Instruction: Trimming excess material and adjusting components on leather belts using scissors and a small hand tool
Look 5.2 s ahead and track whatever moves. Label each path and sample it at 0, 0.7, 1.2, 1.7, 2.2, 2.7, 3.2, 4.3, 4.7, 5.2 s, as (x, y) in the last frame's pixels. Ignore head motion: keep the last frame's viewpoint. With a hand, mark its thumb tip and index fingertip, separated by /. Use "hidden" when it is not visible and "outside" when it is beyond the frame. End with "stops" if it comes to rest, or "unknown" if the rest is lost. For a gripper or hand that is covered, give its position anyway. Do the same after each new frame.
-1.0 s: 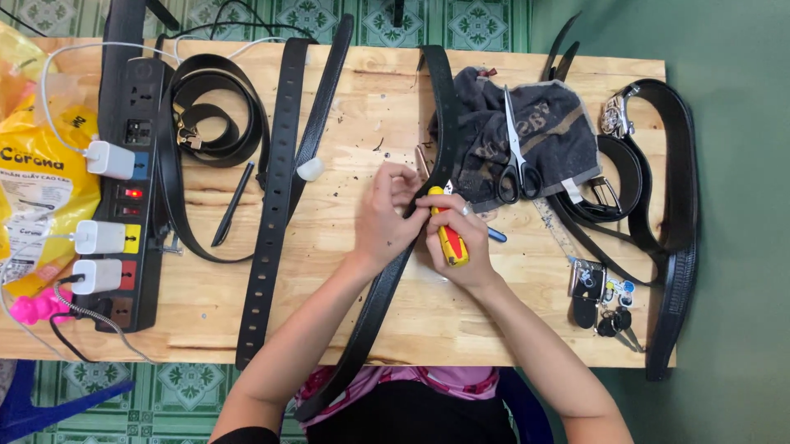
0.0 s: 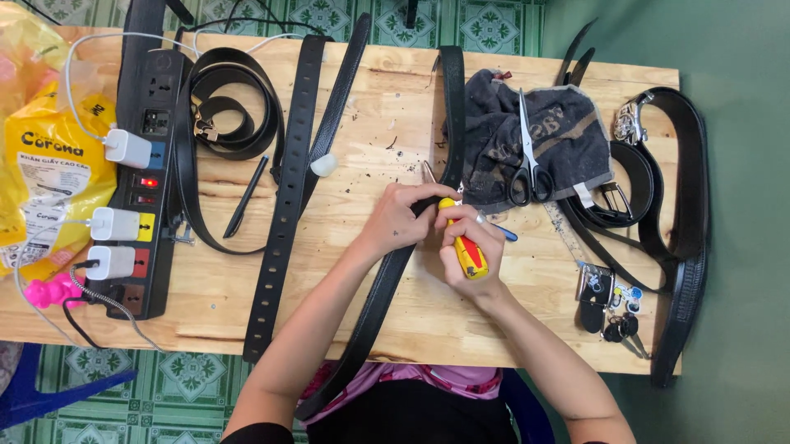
long black leather belt strap: (405, 242) (405, 245) (403, 245) (404, 234) (407, 235) (409, 236) (405, 240) (414, 227) stops
yellow and red screwdriver: (456, 222) (465, 248) (466, 264) (488, 333) (513, 184) (512, 170) (507, 163) (507, 150) stops
blue-handled cutting pliers: (486, 232) (486, 232) (486, 232) (486, 232) (486, 232) (486, 232) (486, 232) (513, 203) (496, 199) (495, 196)
left hand: (434, 206)/(459, 195) (440, 204)/(460, 198) (439, 206)/(459, 201) (442, 196)/(452, 181) (445, 193)/(448, 178) (449, 198)/(437, 185) (446, 194)/(434, 182) (432, 176)/(446, 170) (437, 185)/(446, 171) (443, 197)/(445, 176)
right hand: (446, 239)/(447, 249) (453, 269)/(453, 279) (457, 288)/(454, 301) (471, 383)/(481, 377) (493, 216)/(486, 209) (489, 203)/(487, 184) (474, 206)/(481, 198) (529, 213)/(506, 225) (480, 217)/(498, 207) (470, 210)/(495, 182)

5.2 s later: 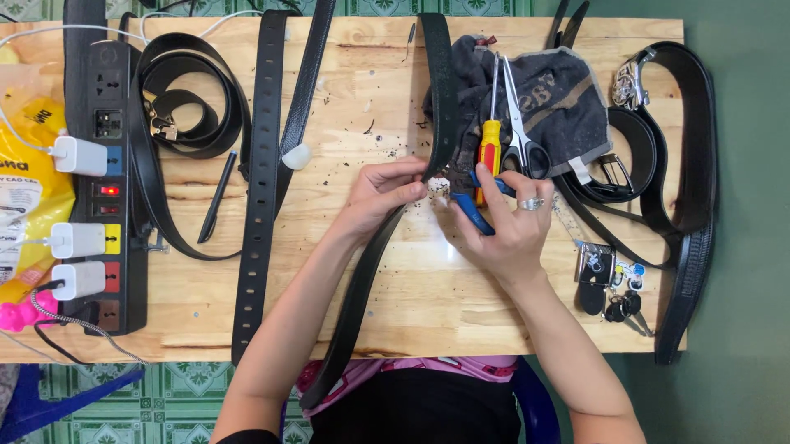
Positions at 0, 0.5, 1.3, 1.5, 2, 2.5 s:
right hand: (453, 200)/(478, 168) (449, 200)/(474, 170) (453, 206)/(466, 178) (453, 205)/(456, 180) (453, 200)/(475, 166) (449, 200)/(469, 168)

